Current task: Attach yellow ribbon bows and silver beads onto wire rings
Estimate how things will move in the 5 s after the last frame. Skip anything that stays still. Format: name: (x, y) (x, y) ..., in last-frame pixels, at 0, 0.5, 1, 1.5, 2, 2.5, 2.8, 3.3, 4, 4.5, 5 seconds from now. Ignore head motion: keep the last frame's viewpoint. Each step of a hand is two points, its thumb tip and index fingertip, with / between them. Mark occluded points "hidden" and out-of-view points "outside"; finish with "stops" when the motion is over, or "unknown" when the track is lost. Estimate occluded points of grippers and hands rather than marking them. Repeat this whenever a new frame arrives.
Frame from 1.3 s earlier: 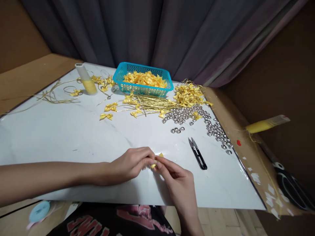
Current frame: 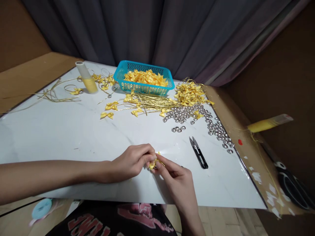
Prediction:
yellow bow ornament with silver bead and gold loop: (153, 164) (153, 164) (152, 164) (155, 161) (154, 154) (155, 153) (156, 153) (154, 150) (152, 144) (153, 145) (151, 148)
black thread snips: (199, 153) (199, 153) (199, 153) (199, 153) (198, 148) (179, 168) (165, 163) (161, 158) (206, 158) (202, 155) (205, 163)
left hand: (153, 155)/(153, 162) (153, 154)/(152, 161) (152, 155)/(150, 161) (154, 152)/(150, 157) (154, 146)/(151, 154) (154, 146)/(150, 153) (155, 146)/(151, 154) (154, 146)/(149, 155) (171, 111)/(171, 120) (150, 151)/(159, 143) (153, 155)/(154, 151)
right hand: (155, 162)/(153, 154) (156, 163)/(152, 154) (155, 163)/(151, 157) (158, 162)/(159, 147) (199, 152)/(197, 151) (178, 169)/(175, 157) (167, 164)/(163, 150) (161, 158)/(160, 146) (200, 157)/(203, 149) (197, 153)/(199, 146) (156, 156)/(155, 143)

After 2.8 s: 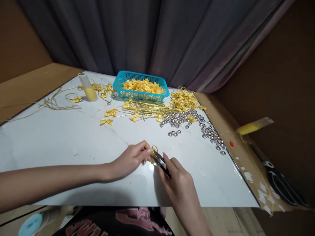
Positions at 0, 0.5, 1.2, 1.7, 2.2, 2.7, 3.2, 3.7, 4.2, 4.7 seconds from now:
yellow bow ornament with silver bead and gold loop: (154, 155) (152, 152) (149, 146) (151, 148) (149, 151) (151, 157) (151, 151) (150, 153) (148, 156) (147, 162)
black thread snips: (162, 165) (157, 159) (197, 158) (194, 156) (197, 160) stops
left hand: (152, 149)/(149, 157) (151, 149)/(147, 158) (166, 117)/(166, 124) (148, 154)/(156, 146) (150, 157)/(151, 154) (149, 161)/(152, 162) (150, 149)/(154, 150) (148, 152)/(157, 151) (148, 157)/(159, 154) (148, 158)/(150, 164)
right hand: (164, 165)/(160, 153) (158, 160)/(157, 150) (193, 158)/(197, 151) (191, 155)/(193, 148) (153, 159)/(152, 146) (160, 156)/(155, 153) (158, 158)/(157, 160) (161, 157)/(158, 164) (169, 151)/(166, 145) (166, 153)/(164, 144)

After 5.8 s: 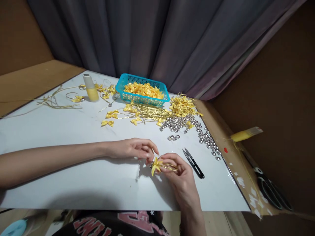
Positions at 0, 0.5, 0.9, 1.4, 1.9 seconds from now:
left hand: (153, 156)/(158, 155) (152, 171)/(153, 169) (154, 158)/(152, 164) (153, 160)/(150, 166) (193, 98)/(190, 102)
right hand: (160, 167)/(161, 159) (152, 167)/(157, 158) (162, 162)/(160, 172) (159, 158)/(158, 176) (191, 159)/(184, 179)

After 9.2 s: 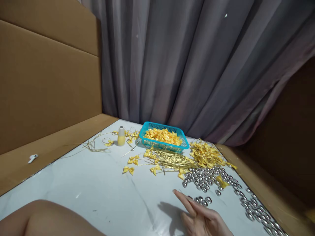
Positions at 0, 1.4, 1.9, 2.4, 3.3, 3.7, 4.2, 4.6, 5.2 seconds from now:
yellow ribbon bow: hidden hidden hidden hidden (177, 179) (180, 184) (177, 184) (175, 185) (176, 190)
right hand: (190, 200)/(181, 193) (190, 205)/(181, 193) (186, 203)/(182, 197) (192, 210)/(185, 198) (196, 201)/(188, 188) (195, 195)/(186, 185) (192, 194)/(183, 184) (193, 193)/(185, 184) (184, 198)/(176, 194)

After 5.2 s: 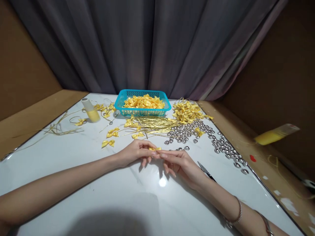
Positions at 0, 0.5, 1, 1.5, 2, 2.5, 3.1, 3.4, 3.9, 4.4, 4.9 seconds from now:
left hand: (159, 154)/(158, 154) (159, 152)/(158, 156) (158, 150)/(159, 157) (156, 147)/(157, 154) (157, 149)/(155, 157) (157, 150)/(154, 158) (158, 151)/(156, 158) (157, 150)/(152, 157) (156, 149)/(147, 155) (157, 149)/(148, 155) (158, 152)/(156, 160)
right hand: (161, 155)/(154, 154) (164, 151)/(162, 153) (162, 156)/(164, 165) (160, 158)/(161, 173) (160, 159)/(161, 173) (160, 160)/(163, 175) stops

